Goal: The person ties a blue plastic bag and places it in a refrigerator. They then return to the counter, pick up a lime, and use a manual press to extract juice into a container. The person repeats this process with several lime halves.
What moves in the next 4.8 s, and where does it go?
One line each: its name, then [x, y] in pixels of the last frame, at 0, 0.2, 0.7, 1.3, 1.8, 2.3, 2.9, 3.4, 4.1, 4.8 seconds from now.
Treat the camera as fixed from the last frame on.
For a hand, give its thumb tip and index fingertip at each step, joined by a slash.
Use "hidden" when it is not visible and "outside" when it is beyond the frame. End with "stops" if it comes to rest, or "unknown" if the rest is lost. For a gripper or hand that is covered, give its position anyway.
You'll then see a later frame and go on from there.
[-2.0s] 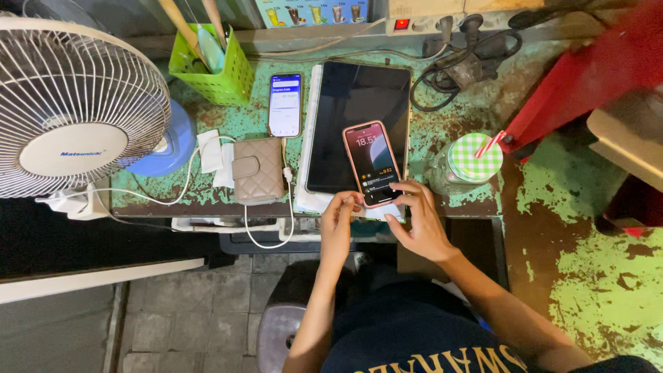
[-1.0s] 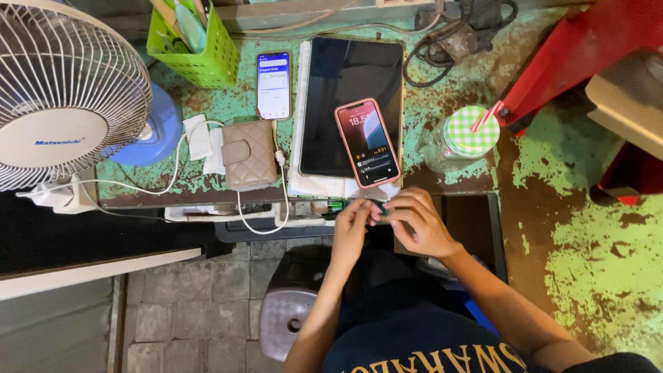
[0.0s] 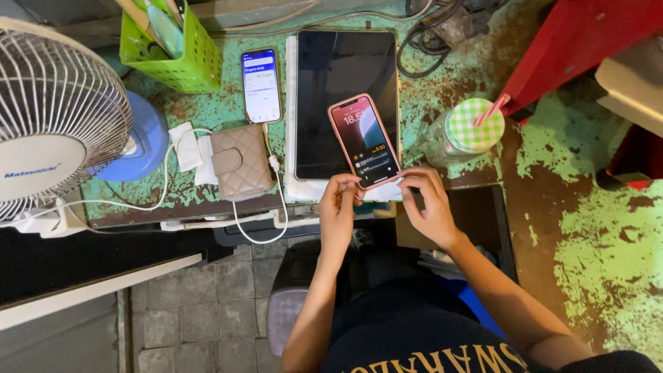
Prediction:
left hand: [351, 183]/[359, 181] [345, 177]/[353, 175] [349, 189]/[358, 188] [370, 310]/[378, 308] [367, 289]/[375, 287] [373, 241]/[378, 237] outside outside outside outside
right hand: [405, 189]/[404, 184] [404, 182]/[401, 176] [411, 200]/[406, 199] [427, 330]/[419, 337] [419, 317]/[412, 318] [417, 256]/[410, 250] outside outside outside outside

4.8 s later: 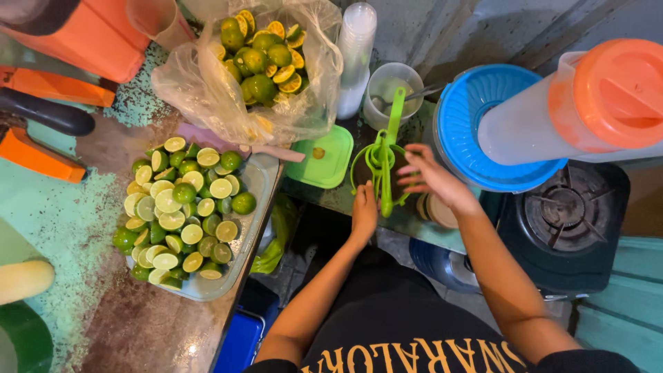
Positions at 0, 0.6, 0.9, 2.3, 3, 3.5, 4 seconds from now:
green handheld citrus press: [382, 166] [383, 153] [378, 154] [374, 157] [379, 153] [380, 155] [383, 157]
lime half: [221, 188] [221, 188] [221, 188] [225, 189] [426, 166] [415, 155] [382, 166]
right hand: [411, 155]/[408, 151] [384, 176]/[382, 159] [378, 175]/[381, 168] [214, 205]/[206, 177] [438, 166]/[418, 160] [426, 155]/[410, 149] [378, 172]/[383, 160]

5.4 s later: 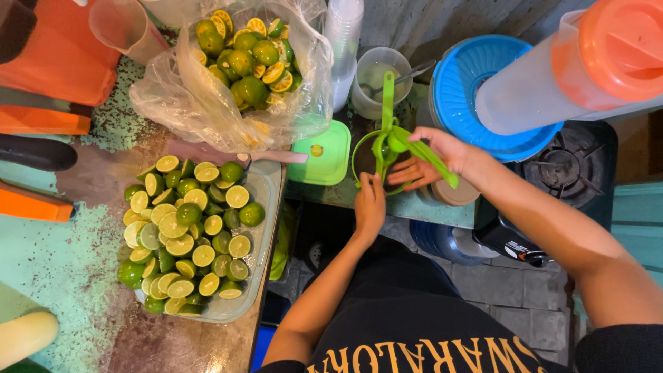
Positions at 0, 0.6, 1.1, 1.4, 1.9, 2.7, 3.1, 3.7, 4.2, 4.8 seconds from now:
green handheld citrus press: [393, 146] [400, 158] [398, 155] [392, 159] [394, 160] [394, 162] [393, 164] [395, 150] [391, 142] [393, 142]
left hand: [377, 177]/[376, 181] [386, 181]/[382, 187] [431, 200]/[403, 182] [420, 201]/[399, 192] [413, 206]/[397, 200] [416, 211]/[402, 210] [412, 215]/[402, 212] [380, 191]/[393, 200] stops
right hand: [409, 142]/[395, 167] [415, 166]/[383, 176] [404, 169]/[384, 175] [399, 174]/[383, 178] [397, 178]/[390, 177] [381, 173]/[387, 179] [382, 176]/[387, 182] [412, 126]/[404, 145] [386, 173]/[380, 156] [382, 171]/[383, 159]

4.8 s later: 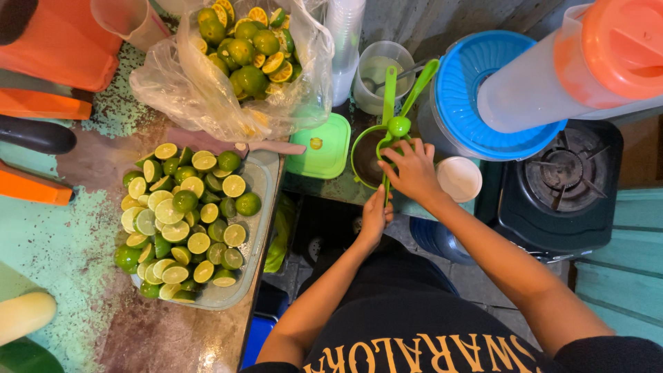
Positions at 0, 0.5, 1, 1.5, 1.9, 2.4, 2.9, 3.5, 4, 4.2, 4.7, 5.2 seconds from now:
lime half: hidden [389, 149] [390, 149] [388, 147] [386, 152] [390, 150] [303, 60] hidden hidden hidden hidden hidden
lime half: [234, 185] [234, 185] [234, 185] [234, 185] [234, 185] [234, 185] [234, 185] [234, 185] [270, 170] [362, 147] [394, 147] [390, 153]
left hand: [379, 187]/[390, 199] [379, 185]/[391, 196] [380, 184]/[390, 196] [378, 185]/[388, 195] [376, 185]/[386, 195] [378, 183]/[387, 194] [377, 180]/[387, 192] [383, 182]/[391, 189] [374, 185]/[380, 184] [375, 183]/[384, 195] stops
right hand: [381, 166]/[383, 154] [392, 154]/[390, 143] [386, 155]/[389, 143] [388, 150]/[389, 141] [386, 153]/[381, 142] [390, 155]/[386, 142] [300, 62]/[295, 44] [236, 199]/[240, 176] [269, 172]/[259, 159] [371, 138]/[345, 139] [396, 153]/[396, 138] [388, 160]/[387, 146]

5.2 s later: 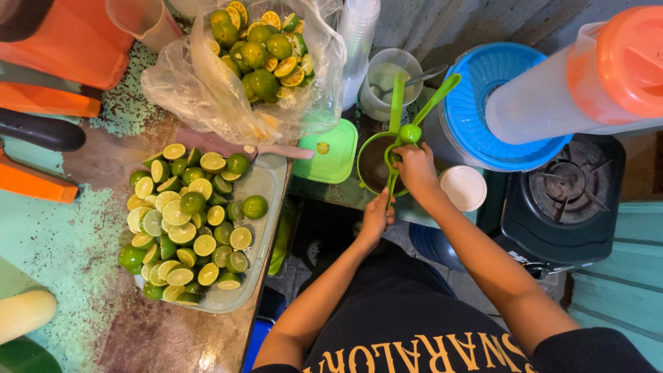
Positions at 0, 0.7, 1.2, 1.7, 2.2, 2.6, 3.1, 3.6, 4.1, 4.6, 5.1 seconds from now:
green handheld citrus press: [404, 144] [397, 143] [404, 152] [405, 158] [403, 161] [396, 166] [400, 164] [396, 165] [394, 160] [393, 146] [388, 144]
left hand: [384, 190]/[392, 202] [379, 186]/[387, 200] [383, 190]/[385, 203] [386, 192]/[389, 201] [420, 211]/[404, 210] [411, 217]/[401, 218] [411, 217]/[398, 211] [412, 217]/[397, 217] [388, 195]/[397, 206] [388, 196]/[393, 208] [386, 193]/[391, 205]
right hand: [395, 165]/[394, 151] [457, 86]/[433, 80] [413, 158]/[393, 176] [418, 176]/[387, 177] [404, 183]/[393, 181] [393, 188]/[389, 186] [394, 181]/[387, 180] [386, 177]/[390, 185] [399, 169]/[407, 181] [396, 160]/[409, 142] [385, 151]/[398, 139]

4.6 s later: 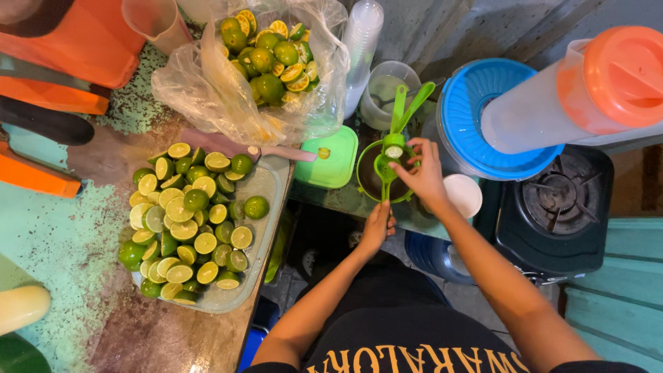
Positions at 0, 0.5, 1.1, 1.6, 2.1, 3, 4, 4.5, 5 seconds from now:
green handheld citrus press: [392, 153] [387, 151] [395, 140] [387, 151] [379, 145] [387, 151] [390, 155] [386, 157] [384, 160]
lime half: [256, 207] [256, 207] [256, 207] [267, 200] [401, 146] [383, 162] stops
left hand: [386, 202]/[391, 213] [384, 199]/[389, 210] [385, 197]/[390, 208] [388, 202]/[390, 196] [372, 179]/[382, 193] [371, 196]/[380, 211] [380, 192]/[387, 206] [397, 207]/[375, 186] [386, 202]/[365, 182]
right hand: [395, 165]/[408, 148] [385, 155]/[397, 144] [298, 97]/[293, 88] [264, 218]/[255, 194] [396, 147]/[397, 138] [381, 174]/[382, 157] [410, 152]/[393, 155] [404, 148]/[392, 148] [407, 151]/[400, 150]

